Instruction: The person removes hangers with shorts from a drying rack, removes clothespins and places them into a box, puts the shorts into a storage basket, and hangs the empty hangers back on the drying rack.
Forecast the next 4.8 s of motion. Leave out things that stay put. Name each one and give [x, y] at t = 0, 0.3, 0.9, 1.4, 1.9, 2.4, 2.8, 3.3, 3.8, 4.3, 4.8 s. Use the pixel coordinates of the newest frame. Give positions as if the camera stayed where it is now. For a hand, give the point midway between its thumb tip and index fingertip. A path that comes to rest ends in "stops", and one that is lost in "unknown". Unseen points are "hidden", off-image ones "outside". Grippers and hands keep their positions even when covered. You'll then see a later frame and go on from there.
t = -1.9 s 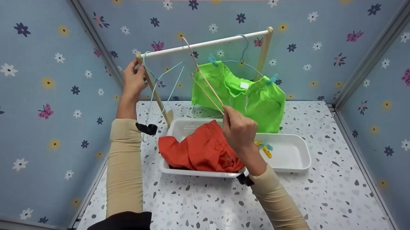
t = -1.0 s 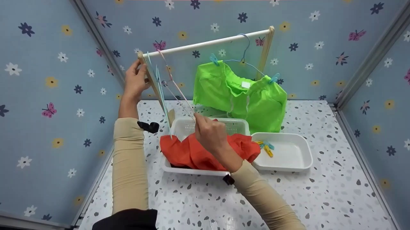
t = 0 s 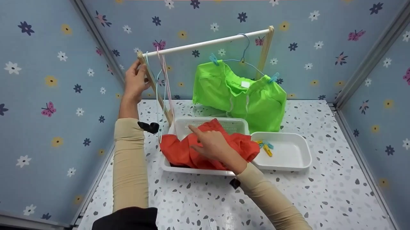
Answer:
neon green shorts: [241, 96] [241, 96] [241, 96] [241, 96] [238, 97] [238, 101] [239, 100] [239, 99] [232, 109] [218, 112] [205, 117]
blue wire hanger: [242, 61] [242, 61] [242, 61] [242, 61] [242, 61] [235, 63] [236, 60] [235, 52] [226, 60] [213, 63] [198, 68]
blue clothespin: [274, 78] [274, 78] [274, 78] [274, 78] [272, 82] [270, 78] [273, 74] [279, 69] [277, 75] [268, 79] [258, 83]
blue clothespin: [213, 59] [213, 59] [213, 59] [213, 59] [214, 58] [208, 64] [210, 62] [208, 54] [191, 63] [172, 64] [152, 70]
right hand: [186, 133] [197, 132] [255, 100] [273, 81] [262, 83] [261, 83] [264, 78] [269, 72] [265, 82] [254, 87] [243, 91]

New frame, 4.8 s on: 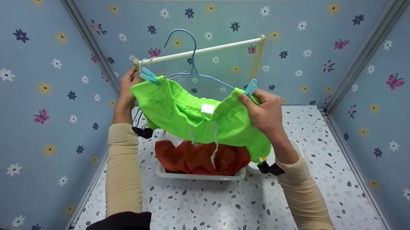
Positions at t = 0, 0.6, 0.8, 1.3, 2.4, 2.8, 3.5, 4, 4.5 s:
neon green shorts: [201, 121] [198, 133] [200, 138] [197, 141] [192, 149] [198, 153] [200, 159] stops
blue wire hanger: [194, 73] [194, 90] [200, 93] [199, 101] [213, 108] [216, 115] [210, 124] [207, 125] [205, 125]
blue clothespin: [251, 88] [245, 101] [247, 105] [241, 114] [236, 123] [240, 128] [239, 136] [238, 138] [246, 137]
blue clothespin: [149, 76] [151, 92] [155, 96] [155, 101] [172, 104] [177, 114] [174, 131] stops
left hand: [136, 64] [128, 85] [142, 98] [141, 106] [150, 105] [158, 117] [158, 134] [158, 137] [158, 138]
right hand: [237, 96] [235, 110] [236, 113] [230, 115] [234, 119] [238, 123] [237, 130] [237, 133] [245, 132]

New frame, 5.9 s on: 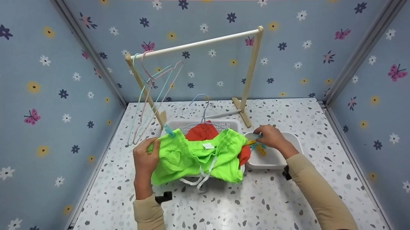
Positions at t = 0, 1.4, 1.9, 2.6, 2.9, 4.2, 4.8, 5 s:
blue wire hanger: [203, 121] [206, 121] [207, 121] [222, 118] [229, 124] [236, 131] [234, 130] [234, 129]
blue clothespin: [258, 135] [261, 147] stops
blue clothespin: [169, 131] [171, 131] [172, 131] [186, 135] [190, 137] [203, 142] [212, 142] [214, 144]
left hand: [156, 136] [157, 136] [158, 137] [167, 140] [172, 142] [181, 145] stops
right hand: [250, 134] [250, 125] [230, 121] [197, 126] [195, 131] [198, 140] [207, 138] [207, 141]

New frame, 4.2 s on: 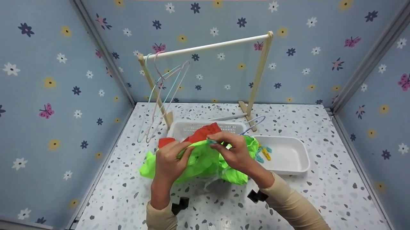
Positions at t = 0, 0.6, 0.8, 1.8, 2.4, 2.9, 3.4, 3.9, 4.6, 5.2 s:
blue wire hanger: [243, 133] [241, 131] [241, 131] [235, 133] [234, 134] [234, 134] [233, 134] [233, 133] [233, 131] [228, 130]
blue clothespin: [211, 141] [219, 141] [222, 144] [257, 146] [268, 141] [266, 140] [269, 150] [269, 150] hidden hidden
left hand: [189, 144] [187, 143] [185, 143] [184, 145] [184, 145] [183, 145] [183, 145] [183, 144] [182, 142] [179, 140]
right hand: [205, 140] [214, 138] [215, 141] [247, 141] [258, 136] [260, 138] [261, 139] [260, 134] [243, 127] [236, 133]

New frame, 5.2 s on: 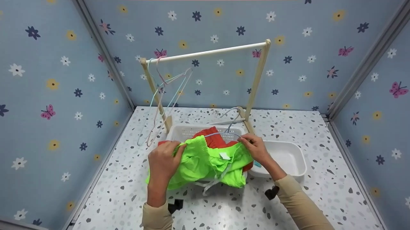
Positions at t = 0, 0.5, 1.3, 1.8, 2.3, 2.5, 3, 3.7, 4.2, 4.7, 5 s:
neon green shorts: [203, 163] [200, 162] [190, 161] [190, 157] [192, 155] [193, 156] [195, 157] [200, 156] stops
blue wire hanger: [227, 133] [214, 131] [191, 133] [180, 129] [180, 126] [183, 126] [194, 126] [213, 123] [223, 120] [235, 118] [241, 117]
left hand: [179, 142] [185, 140] [169, 138] [160, 135] [160, 133] [164, 133] [174, 131] [191, 127] stops
right hand: [235, 136] [226, 135] [222, 134] [233, 127] [237, 126] [236, 129] [238, 126] [248, 131] [259, 132] [270, 133] [275, 133]

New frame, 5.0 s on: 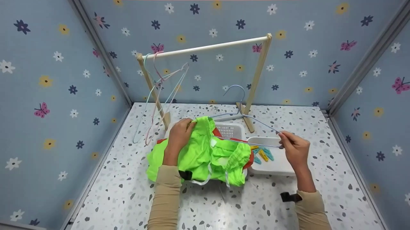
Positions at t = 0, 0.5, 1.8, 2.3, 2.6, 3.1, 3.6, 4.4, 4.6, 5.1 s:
blue wire hanger: [241, 114] [254, 112] [258, 99] [246, 85] [232, 80] [213, 77] [201, 70] [184, 81] [181, 81] [180, 82]
left hand: [191, 122] [186, 118] [135, 79] [136, 69] [144, 68] stops
right hand: [275, 131] [288, 132] [290, 131] [276, 118] [263, 110] [239, 103] [225, 96] [205, 109] [201, 113] [191, 129]

